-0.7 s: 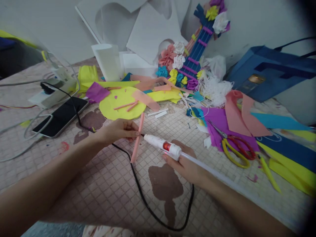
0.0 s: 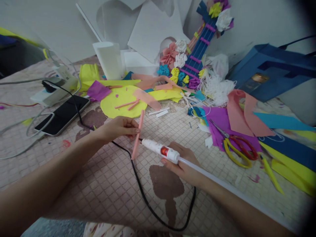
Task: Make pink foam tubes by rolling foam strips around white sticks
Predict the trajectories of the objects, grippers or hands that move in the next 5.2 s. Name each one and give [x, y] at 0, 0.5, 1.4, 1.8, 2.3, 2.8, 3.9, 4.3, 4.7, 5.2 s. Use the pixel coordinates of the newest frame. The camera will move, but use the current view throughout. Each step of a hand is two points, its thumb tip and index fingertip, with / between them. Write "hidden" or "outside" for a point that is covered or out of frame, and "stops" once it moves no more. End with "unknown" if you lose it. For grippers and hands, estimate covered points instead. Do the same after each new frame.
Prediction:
pink rolled foam tube: [138, 135] [137, 134] [135, 130] [135, 130] [137, 135] [137, 137] [161, 125] [162, 132] [165, 138] [167, 140]
white hot glue gun: [162, 150] [160, 152] [155, 161] [156, 160] [160, 150] [163, 149] [195, 112] [197, 113] stops
left hand: [141, 133]/[139, 133] [139, 132]/[137, 131] [139, 129]/[135, 127] [138, 129]/[135, 128] [140, 134]/[139, 133] [140, 136]/[140, 134] [159, 122]/[158, 122] [160, 128]/[159, 127] [165, 135]/[164, 133] [166, 135]/[165, 134]
right hand: [163, 159]/[167, 159] [161, 162]/[166, 162] [160, 169]/[163, 166] [160, 167]/[164, 165] [162, 158]/[167, 160] [163, 157]/[167, 159] [191, 121]/[192, 115] [196, 127]/[198, 119] [182, 140]/[173, 131] [171, 151]/[166, 129]

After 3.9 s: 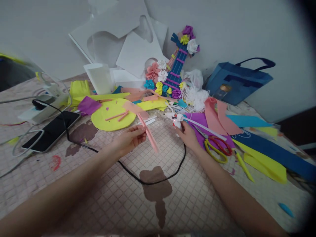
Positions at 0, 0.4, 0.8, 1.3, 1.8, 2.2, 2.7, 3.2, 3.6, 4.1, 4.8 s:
pink rolled foam tube: [148, 132] [148, 139] [151, 144] [152, 145] [149, 143] [154, 149] [149, 143] [151, 151] [154, 162] [154, 171] [151, 171]
left hand: [146, 130]/[144, 130] [147, 135]/[146, 135] [150, 141]/[150, 139] [151, 141]/[151, 140] [148, 139]/[147, 139] [154, 147]/[154, 148] [149, 141]/[149, 141] [151, 145]/[151, 146] [157, 155]/[159, 153] [157, 164]/[157, 163] [155, 164]/[156, 164]
right hand: [175, 127]/[175, 122] [179, 132]/[180, 125] [165, 144]/[157, 137] [157, 155]/[150, 136] [164, 144]/[155, 142] [155, 147]/[151, 159] [152, 162]/[151, 160] [160, 150]/[155, 148] [154, 155]/[152, 147] [160, 144]/[158, 150] [157, 149]/[158, 154]

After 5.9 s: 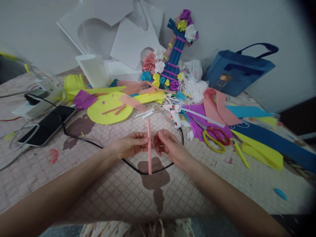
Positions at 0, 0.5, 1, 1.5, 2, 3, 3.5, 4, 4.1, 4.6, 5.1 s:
pink rolled foam tube: [150, 146] [149, 141] [142, 131] [147, 138] [147, 136] [151, 156] [148, 157] [146, 160] stops
left hand: [150, 142]/[151, 142] [150, 137]/[148, 140] [142, 126]/[140, 127] [148, 133]/[144, 136] [146, 131]/[147, 133] [157, 157]/[154, 155] [157, 149]/[155, 150] [158, 147]/[153, 149] [158, 148]/[154, 149] [157, 146]/[153, 148] [158, 150]/[154, 151]
right hand: [159, 131]/[156, 140] [149, 146]/[147, 154] [154, 145]/[144, 153] [151, 144]/[145, 154] [150, 146]/[148, 151] [159, 134]/[160, 138] [160, 135]/[158, 139] [162, 133]/[157, 139] [161, 136]/[157, 140] [160, 141]/[154, 137] [159, 142]/[156, 141]

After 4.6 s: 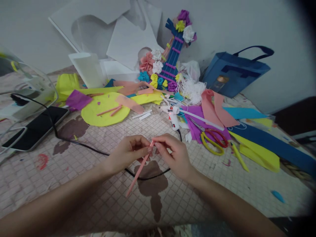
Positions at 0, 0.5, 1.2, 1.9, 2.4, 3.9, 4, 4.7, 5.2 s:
pink rolled foam tube: [141, 168] [143, 167] [143, 168] [145, 167] [145, 166] [142, 170] [142, 170] [139, 163] [137, 159]
white hot glue gun: [173, 114] [173, 114] [173, 114] [173, 114] [173, 114] [173, 114] [173, 114] [185, 115] [179, 135]
left hand: [155, 150]/[151, 152] [155, 155]/[152, 155] [155, 152]/[151, 145] [154, 153]/[152, 148] [155, 153]/[153, 146] [151, 145]/[151, 141] [150, 144]/[150, 140] [146, 139]/[146, 134] [145, 137]/[145, 134]
right hand: [158, 145]/[152, 141] [157, 146]/[154, 145] [158, 142]/[158, 146] [162, 137]/[159, 145] [160, 141]/[159, 144] [172, 132]/[167, 132] [176, 127]/[178, 131] [176, 119]/[178, 130] [174, 146]/[173, 147]

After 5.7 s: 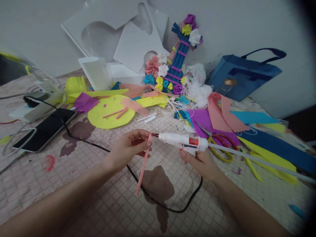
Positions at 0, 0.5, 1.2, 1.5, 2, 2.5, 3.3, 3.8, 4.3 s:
pink rolled foam tube: [144, 164] [144, 164] [143, 160] [144, 166] [146, 171] [147, 174] [144, 181] [143, 184] [140, 185]
white hot glue gun: [186, 141] [186, 141] [187, 132] [181, 118] [180, 119] [182, 121] stops
left hand: [153, 144]/[152, 138] [154, 145]/[152, 139] [151, 141]/[149, 131] [154, 144]/[150, 141] [158, 151]/[155, 145] [160, 153]/[156, 148] [159, 152]/[159, 151] [161, 159]/[160, 155] [160, 160]/[161, 155]
right hand: [180, 152]/[184, 159] [181, 153]/[185, 160] [182, 140]/[185, 148] [178, 125]/[177, 125] [180, 129]/[181, 120] [181, 139]/[178, 141] [166, 156]/[156, 144] [167, 152]/[161, 151] [169, 158]/[157, 154]

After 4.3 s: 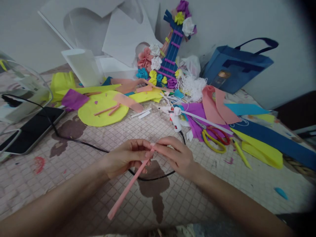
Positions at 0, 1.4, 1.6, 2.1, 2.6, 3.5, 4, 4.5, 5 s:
pink rolled foam tube: [132, 181] [137, 177] [136, 177] [133, 178] [136, 173] [137, 174] [138, 178] [141, 174] [139, 177]
left hand: [153, 155]/[154, 150] [156, 159]/[155, 151] [156, 161]/[155, 151] [156, 161]/[154, 151] [155, 158]/[152, 148] [152, 150]/[155, 145] [155, 152]/[156, 145] [156, 154]/[156, 146] [153, 149]/[155, 145]
right hand: [162, 152]/[149, 149] [162, 153]/[158, 148] [160, 154]/[157, 152] [162, 157]/[156, 159] [169, 150]/[162, 140] [170, 136]/[170, 150] [160, 145]/[158, 141] [164, 139]/[163, 144] [162, 141]/[162, 144]

